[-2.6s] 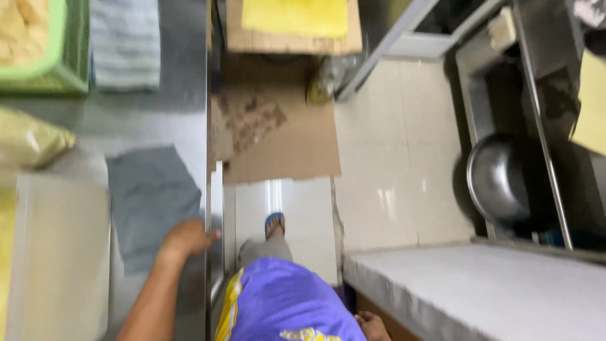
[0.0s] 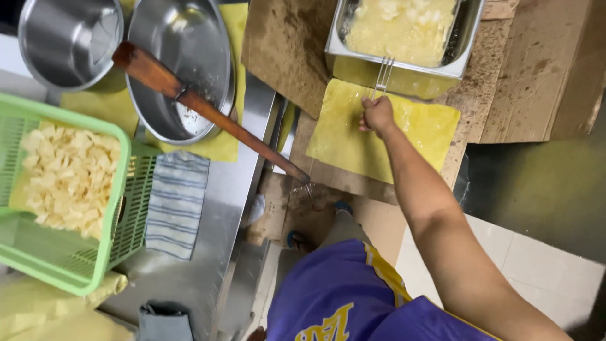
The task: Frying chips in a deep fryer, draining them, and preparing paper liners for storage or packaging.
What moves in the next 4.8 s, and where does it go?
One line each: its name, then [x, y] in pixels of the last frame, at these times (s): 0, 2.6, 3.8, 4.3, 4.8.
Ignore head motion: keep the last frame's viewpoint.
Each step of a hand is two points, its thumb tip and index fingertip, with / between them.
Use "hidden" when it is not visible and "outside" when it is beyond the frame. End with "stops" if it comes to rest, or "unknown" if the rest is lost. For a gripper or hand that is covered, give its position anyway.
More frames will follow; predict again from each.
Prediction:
green plastic basket: [62, 189] [56, 179] hidden outside outside
wire fryer basket: [400, 27] [193, 174] hidden hidden hidden
pile of fried chips: [71, 178] [71, 178] hidden outside outside
left hand: [263, 322]/[266, 324] outside outside outside outside
right hand: [364, 96]/[370, 103] [126, 207]/[132, 205] unknown

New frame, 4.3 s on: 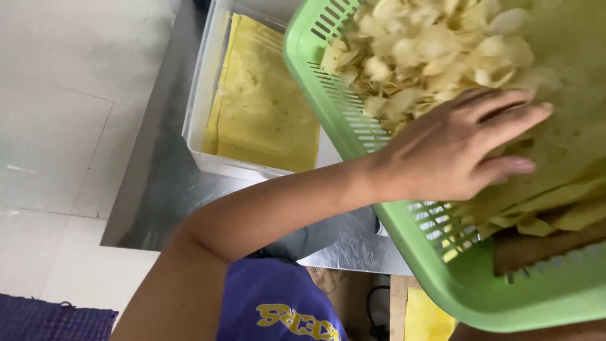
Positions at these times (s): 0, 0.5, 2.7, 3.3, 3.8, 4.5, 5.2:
green plastic basket: [473, 152] [457, 117] [445, 149] hidden hidden [435, 154] [438, 141]
pile of fried chips: [431, 57] [342, 58] [263, 113] stops
left hand: [533, 166]/[551, 111] [530, 68]/outside [374, 121]/[375, 85] [318, 58]/[304, 60] [283, 153]/[282, 131] [274, 148]/[261, 136] [270, 141]/[256, 128]

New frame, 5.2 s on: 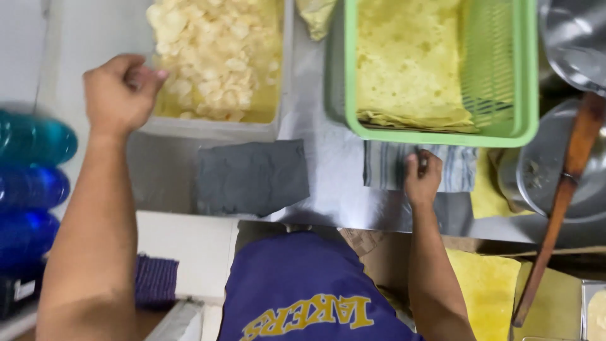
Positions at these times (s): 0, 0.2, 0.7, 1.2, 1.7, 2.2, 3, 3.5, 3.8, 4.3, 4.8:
pile of fried chips: [210, 52] [210, 52] [210, 52] [210, 52] [204, 51] [223, 43] [206, 34] [209, 29] [206, 29] [212, 40] [212, 40]
left hand: [163, 74]/[146, 63] [159, 71]/[140, 57] [244, 200]/[241, 170] [237, 184]/[243, 173] [229, 168]/[229, 165] [210, 145]/[205, 152] [197, 177]/[194, 183] [202, 155]/[200, 162] [209, 126]/[207, 135] [226, 156]/[223, 161] [234, 172]/[235, 166]
right hand: [413, 159]/[418, 155] [386, 170]/[404, 160] [253, 194]/[256, 170] [243, 163]/[243, 151] [197, 78]/[176, 57] [219, 39]/[223, 4] outside [213, 6]/outside [197, 5]/outside [244, 53]/[234, 28] [237, 177]/[244, 153]

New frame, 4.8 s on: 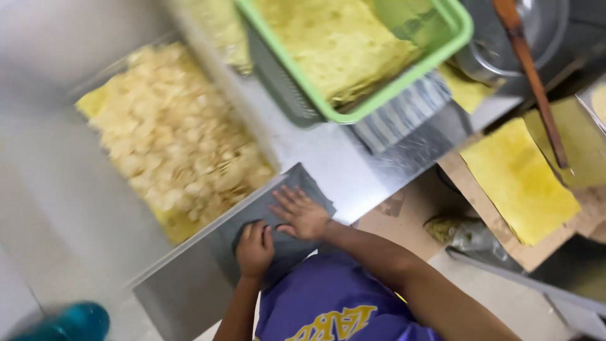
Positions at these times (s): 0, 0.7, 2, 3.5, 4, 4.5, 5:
wooden-handled mesh skimmer: [516, 33] [516, 33] outside outside outside outside outside
wire fryer basket: [599, 102] [599, 102] [599, 102] outside stops
left hand: [269, 227]/[265, 221] [298, 213]/[271, 202] [364, 197]/[363, 188] [584, 172]/[587, 176] [582, 173]/[588, 175] [583, 172]/[586, 175] [573, 171]/[579, 175]
right hand: [276, 229]/[267, 206] [382, 140]/[389, 117] outside/[592, 173] outside outside outside outside

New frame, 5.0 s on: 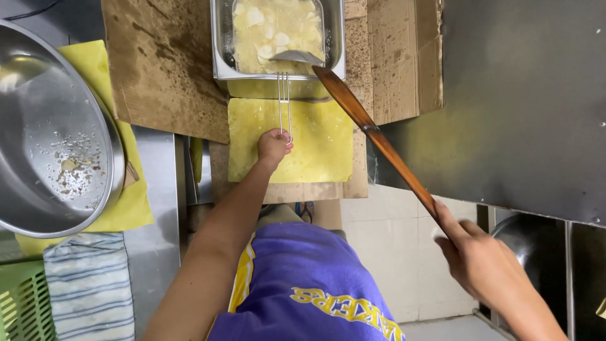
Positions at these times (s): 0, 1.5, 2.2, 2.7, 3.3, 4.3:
wooden-handled mesh skimmer: [369, 128] [335, 118] [349, 113] [359, 116] [374, 117] [344, 99]
right hand: [441, 244]/[440, 201] [404, 220]/[401, 190] [410, 226]/[411, 187] [431, 222]/[426, 184] [453, 226]/[447, 189] [396, 199]/[399, 173]

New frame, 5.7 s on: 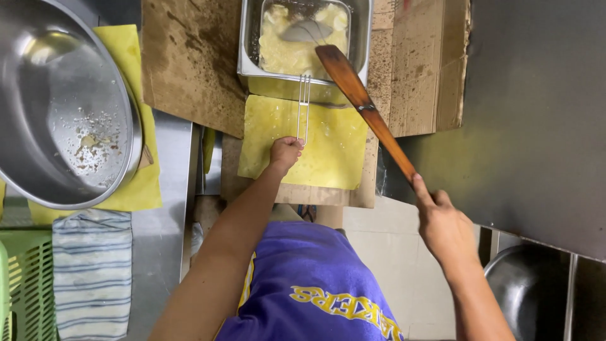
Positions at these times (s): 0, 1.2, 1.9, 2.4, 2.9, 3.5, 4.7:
wooden-handled mesh skimmer: [366, 108] [365, 103] [366, 107] [355, 117] [357, 114] [360, 122] [387, 119]
right hand: [423, 209]/[417, 179] [402, 211]/[409, 183] [409, 222]/[415, 193] [399, 215]/[404, 188] [400, 220]/[405, 188] [398, 227]/[404, 196] [416, 238]/[426, 207]

